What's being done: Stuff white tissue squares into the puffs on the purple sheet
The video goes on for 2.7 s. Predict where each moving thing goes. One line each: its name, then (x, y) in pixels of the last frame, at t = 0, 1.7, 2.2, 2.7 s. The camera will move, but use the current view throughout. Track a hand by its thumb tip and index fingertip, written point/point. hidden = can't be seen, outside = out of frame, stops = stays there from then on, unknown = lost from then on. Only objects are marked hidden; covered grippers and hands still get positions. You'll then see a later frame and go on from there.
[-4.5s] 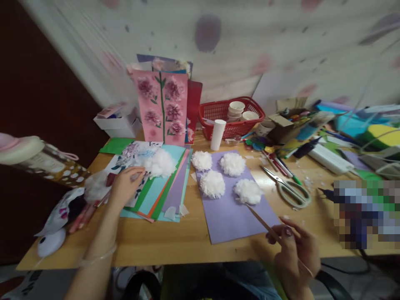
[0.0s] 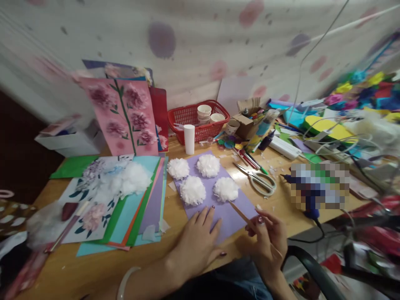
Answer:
thin wooden stick: (251, 224) (279, 191) (274, 201) (228, 217)
left hand: (224, 250)/(220, 220) (69, 244)/(73, 250) (213, 221)/(215, 229) (207, 229)/(212, 225)
right hand: (256, 217)/(255, 213) (296, 198)/(300, 206) (286, 197)/(276, 201) (237, 216)/(238, 226)

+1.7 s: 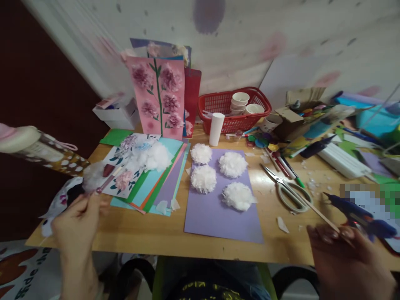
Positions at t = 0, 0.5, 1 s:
thin wooden stick: (317, 212) (306, 222) (241, 219)
left hand: (105, 195)/(108, 200) (223, 218)/(223, 225) (215, 223)/(221, 221)
right hand: (342, 228)/(345, 240) (328, 223)/(309, 223) (252, 222)/(249, 232)

